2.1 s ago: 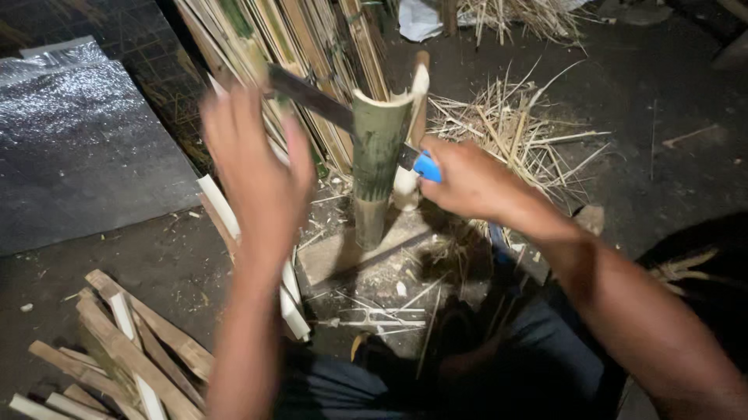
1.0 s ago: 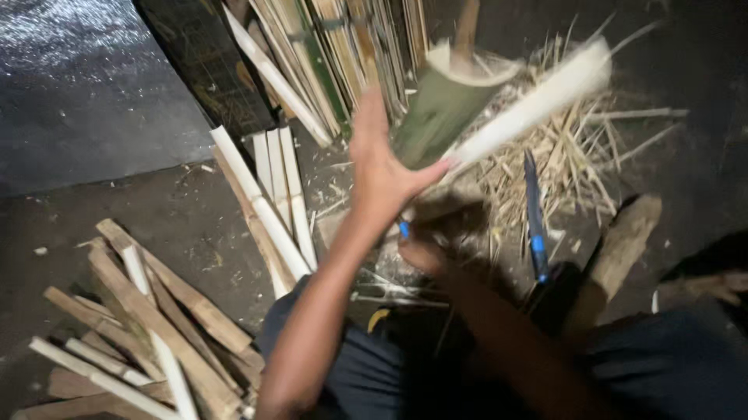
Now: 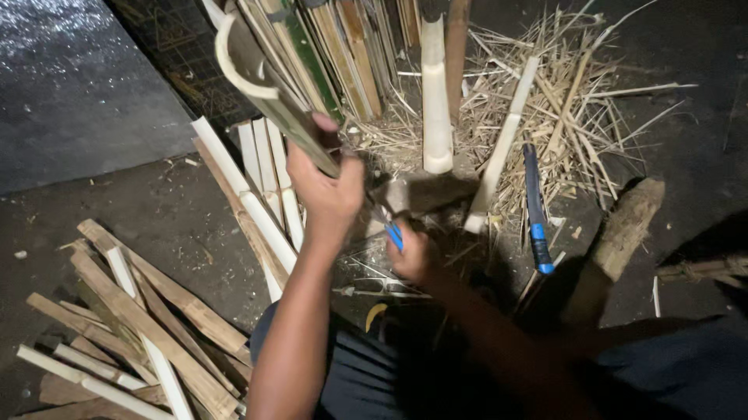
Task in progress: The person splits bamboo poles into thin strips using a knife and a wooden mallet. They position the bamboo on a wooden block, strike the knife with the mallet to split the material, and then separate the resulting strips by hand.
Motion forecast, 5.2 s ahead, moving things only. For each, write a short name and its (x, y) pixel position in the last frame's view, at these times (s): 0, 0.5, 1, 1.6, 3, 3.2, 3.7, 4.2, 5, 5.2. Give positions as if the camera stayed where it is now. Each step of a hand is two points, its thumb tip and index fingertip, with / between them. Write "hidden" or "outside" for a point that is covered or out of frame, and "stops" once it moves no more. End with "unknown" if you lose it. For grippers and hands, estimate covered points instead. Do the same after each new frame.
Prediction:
blue-handled machete: (380, 212) (414, 155) (428, 126) (370, 153) (403, 137) (397, 144) (404, 246) (444, 203) (562, 208) (557, 215)
green bamboo half section: (302, 131) (271, 140) (351, 182) (383, 204) (383, 76) (442, 75) (428, 87) (227, 183) (333, 158) (333, 158)
pale bamboo strip: (505, 140) (505, 140) (505, 140) (505, 140) (505, 140) (505, 140) (505, 140) (505, 140) (524, 100) (518, 108)
left hand: (347, 153)/(333, 131) (322, 145)/(268, 130) (376, 183)/(369, 159) (398, 203)/(398, 184) (318, 91)/(308, 62) (350, 154)/(324, 123) (439, 140)/(422, 124) (218, 147)/(211, 139) (476, 223)/(470, 221) (492, 235)/(482, 228)
right hand: (395, 245)/(397, 238) (426, 206)/(427, 202) (445, 233)/(449, 220) (425, 260)/(427, 212) (415, 165)/(416, 150) (417, 198)/(422, 186) (412, 231)/(416, 220) (475, 234)/(467, 223) (545, 244)/(559, 245) (542, 252)/(556, 252)

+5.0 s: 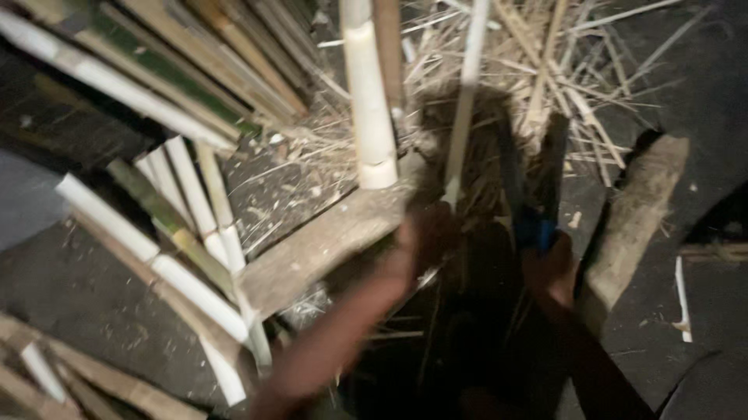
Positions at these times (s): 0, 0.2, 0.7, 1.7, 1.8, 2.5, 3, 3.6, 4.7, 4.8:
blue-handled machete: (549, 192) (544, 199) (542, 197) (562, 215) (561, 208) (594, 163) hidden (27, 412) hidden outside
pale bamboo strip: (467, 93) (471, 87) (332, 169) (154, 256) stops
tan bamboo half section: (367, 87) (367, 87) (367, 87) (345, 44) (340, 42) outside (91, 388) (243, 351) hidden hidden
left hand: (440, 233)/(433, 229) (465, 236)/(453, 227) (261, 305)/(245, 270) (373, 106)/(353, 115) (370, 105)/(351, 114) (148, 245)/(12, 119) (226, 311)/(150, 282) (300, 290)/(233, 298) outside outside
right hand: (530, 242)/(548, 238) (527, 250)/(545, 245) (525, 259)/(536, 252) (545, 267)/(550, 262) (547, 268)/(551, 264) (601, 242)/(602, 236) outside outside outside outside

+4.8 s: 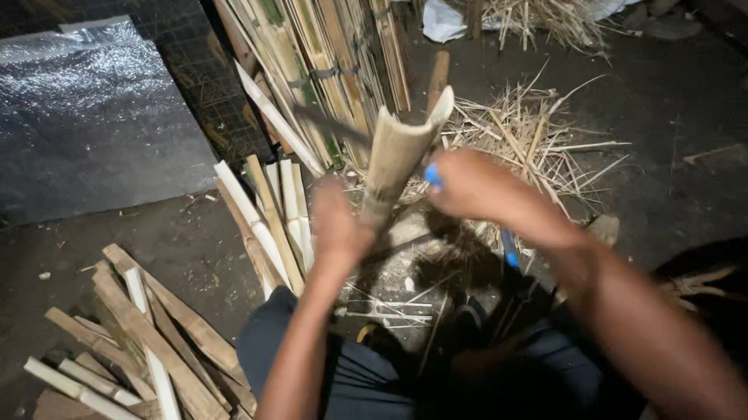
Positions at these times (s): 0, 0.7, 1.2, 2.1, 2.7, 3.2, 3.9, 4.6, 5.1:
blue-handled machete: (362, 140) (386, 195) (341, 141) (414, 226) (392, 236) (403, 143) (354, 173) (348, 173) (347, 148)
tan bamboo half section: (397, 157) (448, 142) (383, 96) (323, 119) (261, 146) (347, 182) (370, 218) (370, 216) (376, 192)
thin green bamboo strip: hidden (509, 96) (415, 75) (402, 123) stops
left hand: (376, 197)/(339, 163) (361, 176)/(327, 137) (418, 139)/(355, 96) (350, 147)/(327, 120) (301, 155)/(287, 153) (372, 197)/(368, 181) (385, 226)/(377, 213) (383, 225)/(383, 205) (377, 202)/(378, 191)
right hand: (441, 194)/(434, 188) (410, 243)/(408, 224) (392, 232)/(395, 223) (415, 261)/(422, 254) (409, 271)/(411, 267) (422, 227)/(422, 211) (397, 255)/(396, 218) (392, 253)/(394, 217) (388, 214)/(394, 193)

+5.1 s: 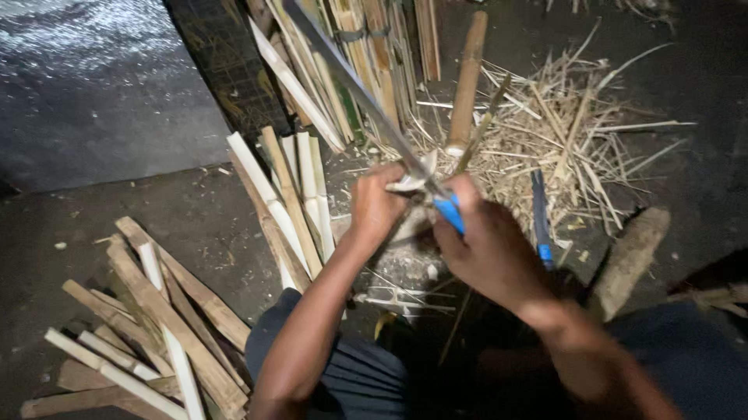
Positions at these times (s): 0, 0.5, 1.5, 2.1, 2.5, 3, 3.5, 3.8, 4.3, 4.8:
blue-handled machete: (380, 123) (398, 132) (388, 238) (463, 209) (526, 211) (520, 205) (519, 210) (519, 210) (519, 210) (531, 209)
tan bamboo half section: (415, 181) (402, 126) (417, 108) (275, 195) (316, 209) (316, 209) (316, 209) (316, 209) hidden hidden
thin green bamboo strip: (482, 126) (482, 126) (482, 126) (482, 126) (482, 126) (481, 81) (285, 226) (287, 189) (356, 238) (356, 238)
whole brown bamboo pole: (467, 82) (467, 82) (467, 82) (467, 82) (467, 82) (467, 82) (435, 56) (438, 43) (588, 6) (307, 117)
left hand: (410, 186)/(411, 174) (344, 84)/(326, 38) (422, 146)/(409, 127) (288, 179)/(273, 193) (337, 182)/(326, 172) (418, 168)/(410, 181) (322, 321)/(309, 329) (307, 271)/(291, 268) (439, 82)/(425, 96) (321, 136)/(293, 120)
right hand: (430, 213)/(441, 187) (436, 171)/(436, 169) (393, 258)/(400, 246) (456, 240)/(480, 226) (499, 251)/(516, 249) (496, 237)/(510, 233) (449, 139)/(459, 139) (486, 143)/(481, 153) (560, 249)/(553, 259) (503, 238)/(504, 248)

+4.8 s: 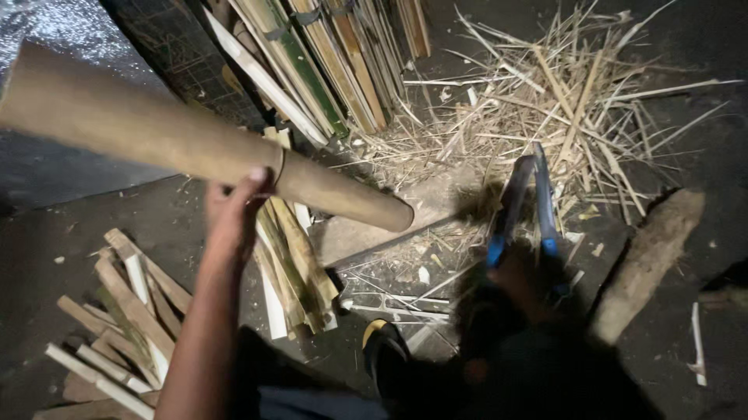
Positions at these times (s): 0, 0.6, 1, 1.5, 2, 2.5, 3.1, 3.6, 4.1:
blue-handled machete: (508, 216) (516, 214) (420, 124) (403, 146) (421, 143) (400, 174) (418, 231) (375, 205) (387, 195)
whole brown bamboo pole: (234, 154) (220, 175) (239, 165) (250, 165) (241, 165) (245, 180) (271, 167) (275, 179) (250, 196)
left hand: (256, 170)/(231, 152) (243, 180)/(215, 161) (262, 157)/(207, 151) (277, 161)/(221, 150) (268, 158)/(205, 153) (270, 165)/(203, 161) (262, 157)/(193, 146) (276, 176)/(216, 169) (247, 178)/(184, 181)
right hand: (481, 248)/(483, 257) (507, 257)/(518, 267) (439, 202)/(435, 203) (407, 241)/(411, 238) (414, 243)/(419, 237) (409, 256)/(411, 249) (424, 286)/(427, 279) (407, 266)/(410, 258) (399, 256)/(405, 248)

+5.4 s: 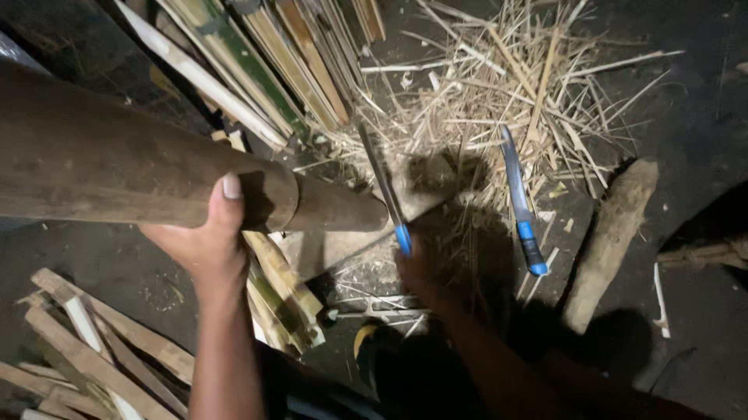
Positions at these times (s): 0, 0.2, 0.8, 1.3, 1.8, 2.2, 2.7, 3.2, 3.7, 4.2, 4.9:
blue-handled machete: (383, 187) (385, 164) (390, 210) (397, 181) (398, 204) (405, 172) (411, 202) (406, 169) (396, 177) (399, 163) (388, 157)
whole brown bamboo pole: (222, 187) (229, 193) (229, 193) (244, 199) (229, 203) (235, 201) (280, 183) (236, 196) (232, 197) (220, 199) (230, 202)
left hand: (227, 183)/(148, 166) (236, 200)/(175, 163) (242, 182)/(154, 176) (250, 192)/(160, 176) (227, 186)/(121, 188) (232, 170)/(105, 188) (226, 204)/(206, 166) (220, 187)/(118, 185) (231, 178)/(100, 180) (218, 176)/(85, 203) (215, 185)/(109, 191)
right hand: (399, 245)/(404, 240) (402, 241)/(407, 235) (396, 252)/(399, 234) (409, 252)/(415, 246) (408, 252)/(413, 241) (412, 251)/(419, 237) (417, 256)/(422, 242) (419, 240)/(428, 234) (414, 248)/(421, 246) (409, 247)/(414, 247) (401, 246)/(409, 246)

